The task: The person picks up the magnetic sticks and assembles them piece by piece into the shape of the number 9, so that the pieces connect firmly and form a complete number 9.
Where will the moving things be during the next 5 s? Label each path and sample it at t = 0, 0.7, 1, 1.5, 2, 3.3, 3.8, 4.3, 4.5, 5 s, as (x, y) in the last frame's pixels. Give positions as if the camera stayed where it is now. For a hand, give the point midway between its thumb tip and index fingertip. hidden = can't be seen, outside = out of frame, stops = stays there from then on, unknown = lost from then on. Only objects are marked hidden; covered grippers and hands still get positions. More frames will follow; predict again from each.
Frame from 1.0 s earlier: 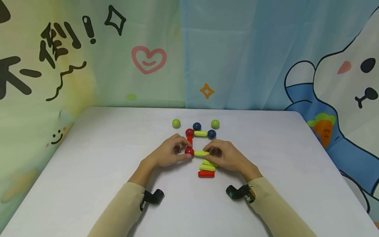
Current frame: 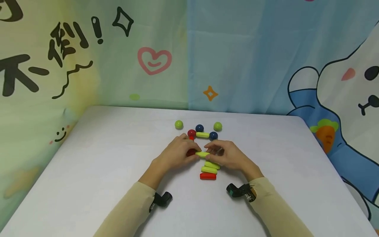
yellow-green magnetic stick: (212, 165) (212, 165) (212, 165) (212, 165) (212, 165) (212, 165) (212, 164) (216, 164) (219, 162) (223, 158)
left hand: (203, 154) (203, 154) (203, 154) (201, 154) (203, 154) (205, 154) (205, 154) (206, 154) (207, 154) (207, 141)
right hand: (209, 151) (210, 134) (208, 128) (205, 127) (209, 133) (217, 162) (217, 165) (218, 164) (222, 161) (225, 158)

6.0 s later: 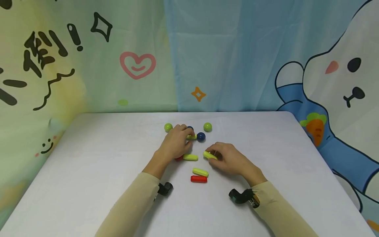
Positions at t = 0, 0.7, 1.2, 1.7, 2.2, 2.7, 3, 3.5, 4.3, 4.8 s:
yellow-green magnetic stick: (190, 157) (191, 163) (194, 164) stops
yellow-green magnetic stick: (210, 156) (206, 151) (204, 150) stops
left hand: (196, 139) (196, 141) (198, 142) (197, 142) (198, 141) (196, 142) (197, 146) (198, 154) (197, 162) (196, 162)
right hand: (212, 155) (209, 151) (208, 150) (208, 151) (208, 150) (208, 148) (208, 147) (209, 139) (195, 129) (190, 129)

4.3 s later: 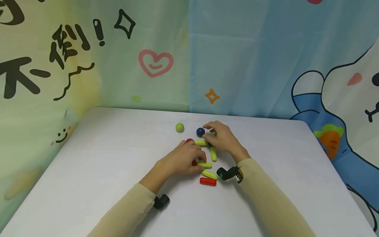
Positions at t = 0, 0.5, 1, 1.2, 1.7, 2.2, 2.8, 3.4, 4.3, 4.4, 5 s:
dark blue magnetic ball: (200, 132) (200, 132) (201, 132) (202, 132) (206, 133) (215, 142) (218, 153) (218, 158) (215, 162) stops
right hand: (208, 131) (202, 131) (202, 131) (203, 131) (208, 133) (217, 143) (221, 153) (220, 159) (219, 161) (219, 162) (220, 158)

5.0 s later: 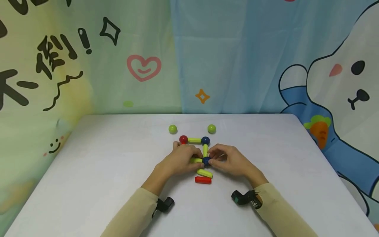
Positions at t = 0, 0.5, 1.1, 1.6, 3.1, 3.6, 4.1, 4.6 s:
yellow-green magnetic stick: (205, 173) (205, 173) (205, 173) (205, 173) (205, 174) (204, 175) (212, 175) (217, 175)
right hand: (212, 156) (211, 148) (210, 148) (210, 147) (211, 166) (208, 171) (213, 174) (218, 175)

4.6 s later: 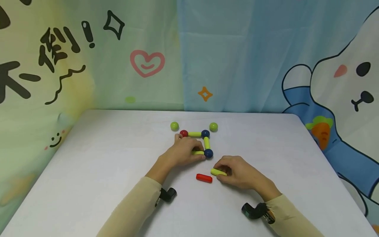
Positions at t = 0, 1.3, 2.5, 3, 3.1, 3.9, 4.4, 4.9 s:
yellow-green magnetic stick: (219, 173) (214, 164) (211, 165) (210, 163) stops
left hand: (208, 155) (195, 151) (192, 148) stops
right hand: (220, 173) (217, 164) (214, 161) (214, 159) (213, 158) (217, 127) stops

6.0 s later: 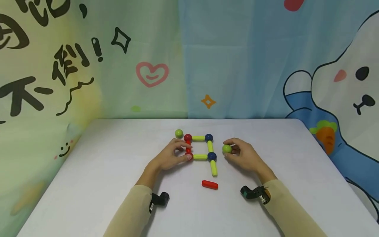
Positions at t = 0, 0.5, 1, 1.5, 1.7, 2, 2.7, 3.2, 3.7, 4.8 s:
green magnetic ball: (227, 149) (229, 160) (230, 165) (228, 169) (227, 171) (224, 172) (221, 176) (219, 177) stops
left hand: (195, 152) (195, 151) (203, 154) (215, 161) (217, 163) (218, 163) (219, 166) (219, 163) (220, 163) (218, 149)
right hand: (228, 148) (231, 159) (231, 164) (230, 168) (229, 170) (228, 172) (225, 176) (224, 177) (223, 176) (220, 175)

